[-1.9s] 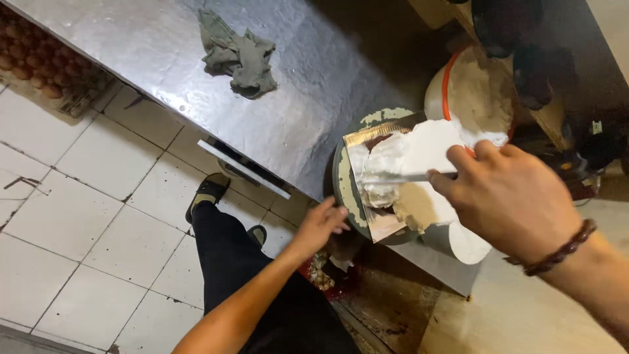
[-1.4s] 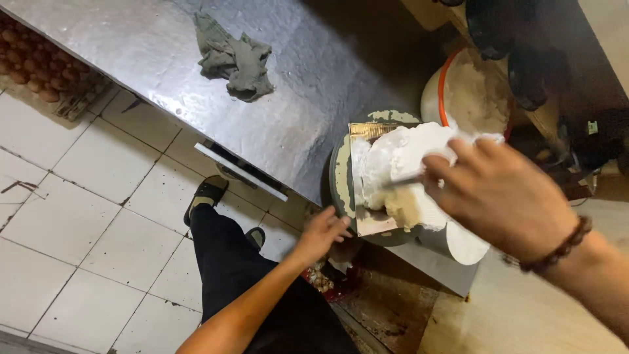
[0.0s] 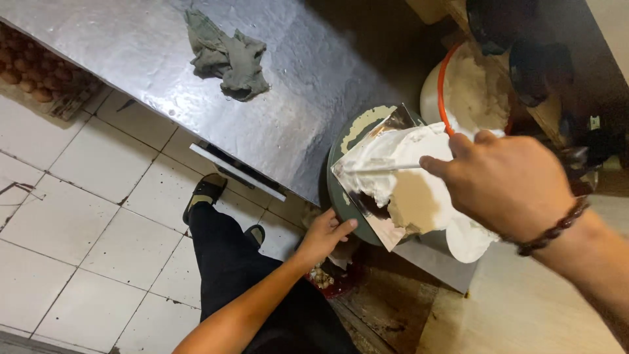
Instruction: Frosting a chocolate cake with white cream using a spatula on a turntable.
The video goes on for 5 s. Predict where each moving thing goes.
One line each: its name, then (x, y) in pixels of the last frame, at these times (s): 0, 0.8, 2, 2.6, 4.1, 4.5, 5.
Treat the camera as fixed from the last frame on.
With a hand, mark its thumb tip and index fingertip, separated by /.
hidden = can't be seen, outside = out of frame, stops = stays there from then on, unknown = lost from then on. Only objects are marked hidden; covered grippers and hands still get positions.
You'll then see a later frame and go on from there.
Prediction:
metal icing spatula with black handle: (423, 166) (412, 186) (560, 261) (481, 298) (412, 194) (423, 201) (414, 172)
white frosted cake on square foil board: (405, 172) (403, 173) (398, 189) (398, 189) (400, 176) (404, 178) (395, 172)
left hand: (353, 219)/(353, 212) (363, 212)/(356, 211) (333, 234)/(316, 214) (346, 239)/(346, 224) (343, 217)/(345, 205) (341, 212)/(339, 196) (339, 214)/(343, 207)
right hand: (450, 166)/(432, 150) (440, 195)/(440, 176) (627, 312)/(613, 295) (489, 305)/(482, 295) (447, 207)/(428, 181) (446, 203)/(429, 178) (438, 184)/(429, 159)

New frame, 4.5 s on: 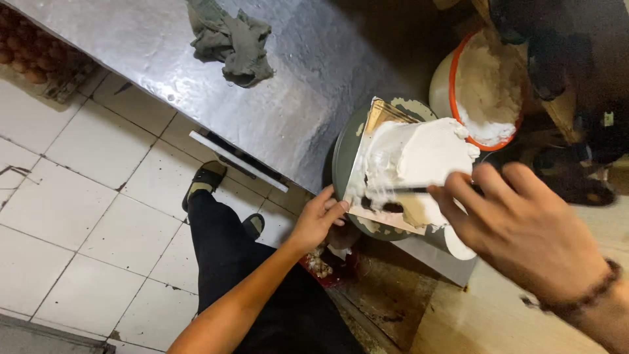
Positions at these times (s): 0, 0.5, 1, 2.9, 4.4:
metal icing spatula with black handle: (432, 190) (423, 160) (419, 162) hidden hidden
left hand: (346, 202)/(344, 185) (343, 203)/(348, 196) (339, 182)/(344, 179) (361, 269)/(368, 252) (360, 223)/(364, 219)
right hand: (457, 192)/(438, 166) (448, 172)/(438, 146) (447, 173)/(428, 150) unknown

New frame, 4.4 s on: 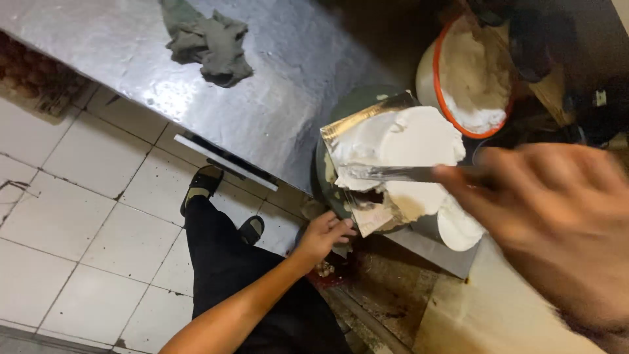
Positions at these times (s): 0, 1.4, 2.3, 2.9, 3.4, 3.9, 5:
metal icing spatula with black handle: hidden (398, 162) (409, 154) (407, 144) (403, 166) (560, 242) (483, 295)
left hand: (349, 221)/(354, 217) (348, 211)/(349, 204) (332, 189)/(332, 181) (347, 208)/(347, 200) (331, 197)/(337, 188) (324, 206)/(314, 195) (328, 220)/(330, 219)

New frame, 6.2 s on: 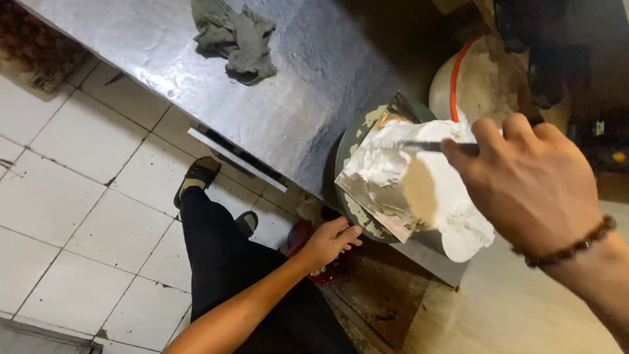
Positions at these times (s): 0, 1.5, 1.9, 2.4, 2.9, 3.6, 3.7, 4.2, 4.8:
metal icing spatula with black handle: (447, 148) (435, 176) (456, 156) (445, 194) (452, 153) (446, 188) (447, 194) (451, 203) (489, 298)
white frosted cake on square foil board: (413, 169) (414, 166) (418, 164) (418, 165) (418, 165) (412, 159) (413, 162) (413, 165) (397, 177)
left hand: (358, 228)/(357, 233) (346, 195)/(350, 191) (352, 205)/(355, 201) (341, 190)/(347, 180) (344, 193)/(349, 184) (336, 191)/(332, 178) (339, 191)/(334, 177) (327, 166)/(327, 154) (303, 169)/(311, 171)
right hand: (480, 161)/(452, 137) (467, 193)/(447, 162) (471, 167)/(446, 149) (465, 191)/(444, 164) (484, 161)/(452, 141) (457, 201)/(442, 174) (456, 210)/(442, 182) (454, 225)/(442, 196) (485, 324)/(491, 301)

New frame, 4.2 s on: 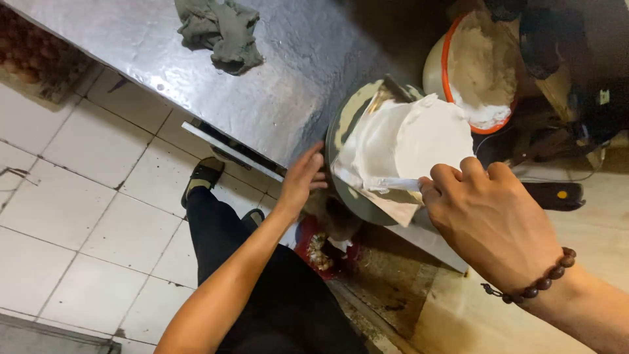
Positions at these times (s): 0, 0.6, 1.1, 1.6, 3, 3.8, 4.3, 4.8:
metal icing spatula with black handle: (442, 186) (494, 281) (442, 305) (448, 263) (424, 251) (421, 246) (421, 244) (415, 242)
white frosted cake on square foil board: (408, 149) (394, 163) (366, 148) (385, 158) (379, 153) (375, 156) (381, 153) (380, 159)
round worn green turntable: (383, 153) (379, 165) (360, 157) (374, 166) (367, 164) (364, 162) (368, 162) (371, 165)
left hand: (319, 157)/(320, 145) (295, 161)/(306, 164) (282, 147)/(294, 151) (323, 226)/(321, 228) (323, 219)/(320, 221) (306, 193)/(298, 203) (316, 208)/(311, 214) (327, 227)/(323, 226)
right hand: (446, 208)/(434, 179) (492, 308)/(497, 284) (438, 347)/(448, 321) (437, 314)/(458, 288) (410, 300)/(430, 269) (405, 300)/(428, 265) (404, 297)/(426, 263) (398, 294)/(421, 261)

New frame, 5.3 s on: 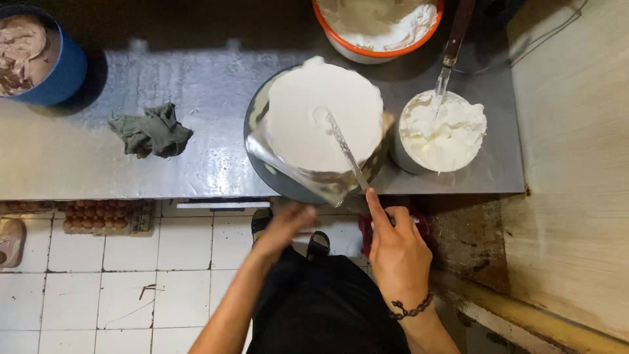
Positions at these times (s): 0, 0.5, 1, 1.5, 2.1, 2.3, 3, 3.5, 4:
metal icing spatula with black handle: (359, 174) (359, 176) (357, 176) (353, 177) (351, 177) (350, 175) (338, 193) (454, 208) (434, 220)
white frosted cake on square foil board: (321, 123) (322, 120) (320, 127) (321, 124) (317, 124) (319, 125) (319, 120) (308, 127) (310, 128)
left hand: (304, 203)/(308, 203) (294, 196)/(301, 196) (298, 200)/(303, 198) (271, 185)/(285, 184) (359, 251)/(362, 240) (359, 251)/(361, 240) (320, 225)/(325, 214) (290, 216)/(294, 201) (307, 219)/(309, 206)
right hand: (377, 230)/(371, 189) (376, 227)/(371, 190) (373, 227)/(368, 191) (369, 226)/(366, 191) (364, 225)/(362, 190) (364, 224)/(361, 189) (359, 236)/(358, 199) (461, 260)/(467, 225) (447, 244)/(440, 246)

